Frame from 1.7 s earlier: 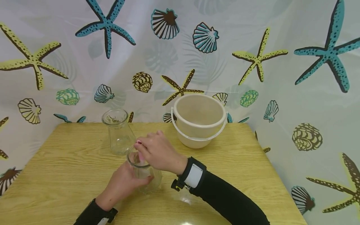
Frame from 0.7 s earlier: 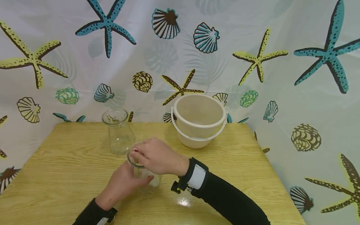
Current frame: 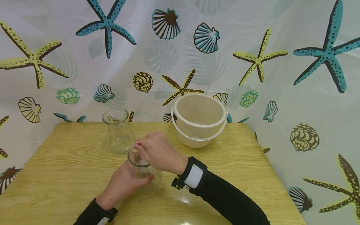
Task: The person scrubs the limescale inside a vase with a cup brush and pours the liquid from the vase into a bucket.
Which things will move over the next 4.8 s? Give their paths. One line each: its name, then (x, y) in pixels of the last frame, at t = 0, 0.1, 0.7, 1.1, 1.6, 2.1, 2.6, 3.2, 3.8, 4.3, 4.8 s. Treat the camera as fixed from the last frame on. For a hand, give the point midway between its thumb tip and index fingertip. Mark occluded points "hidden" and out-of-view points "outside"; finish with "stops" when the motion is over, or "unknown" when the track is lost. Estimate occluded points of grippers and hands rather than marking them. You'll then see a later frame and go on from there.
cup brush with pink handle and white sponge head: (142, 161) (143, 160) (147, 167) (143, 168) (143, 161) (147, 161) (144, 168) (142, 161) (147, 163) (144, 170) (142, 162)

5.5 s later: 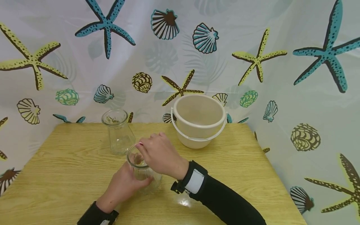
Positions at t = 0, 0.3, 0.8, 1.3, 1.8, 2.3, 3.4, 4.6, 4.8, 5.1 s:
cup brush with pink handle and white sponge head: (146, 161) (147, 167) (141, 167) (143, 162) (148, 165) (146, 169) (143, 160) (147, 167) (143, 167) (141, 164)
right hand: (143, 148) (141, 153) (138, 152) (142, 147) (145, 149) (138, 155) (142, 146) (142, 153) (141, 152) (139, 149)

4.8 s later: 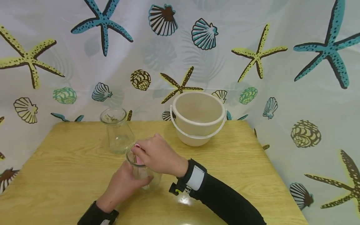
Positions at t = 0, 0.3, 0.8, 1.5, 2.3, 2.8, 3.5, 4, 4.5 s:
cup brush with pink handle and white sponge head: (142, 166) (140, 163) (146, 160) (143, 166) (144, 159) (148, 162) (142, 165) (143, 159) (147, 160)

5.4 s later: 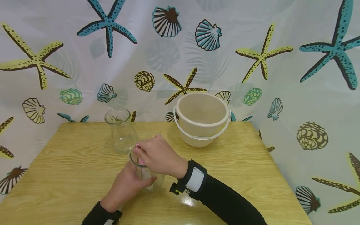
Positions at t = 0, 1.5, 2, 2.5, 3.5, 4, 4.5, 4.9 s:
cup brush with pink handle and white sponge head: (144, 166) (145, 160) (149, 160) (150, 167) (145, 159) (149, 160) (151, 167) (147, 167)

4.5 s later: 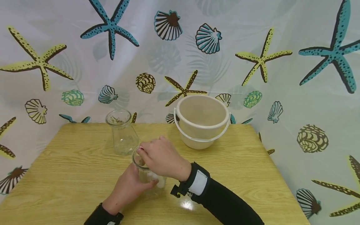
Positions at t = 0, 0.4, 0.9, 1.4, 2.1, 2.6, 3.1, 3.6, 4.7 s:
cup brush with pink handle and white sponge head: (151, 167) (147, 167) (147, 161) (150, 161) (146, 167) (146, 163) (148, 159) (150, 161) (148, 167)
right hand: (144, 153) (144, 152) (145, 146) (146, 147) (144, 151) (145, 147) (145, 144) (146, 146) (144, 151)

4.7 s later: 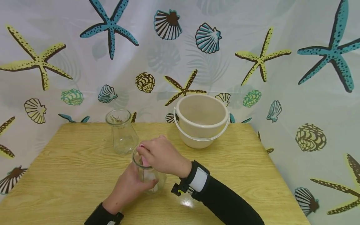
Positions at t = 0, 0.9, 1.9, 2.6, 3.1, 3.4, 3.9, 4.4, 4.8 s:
cup brush with pink handle and white sponge head: (147, 166) (148, 160) (148, 167) (148, 160) (151, 160) (152, 167) (148, 167) (147, 162) (149, 159)

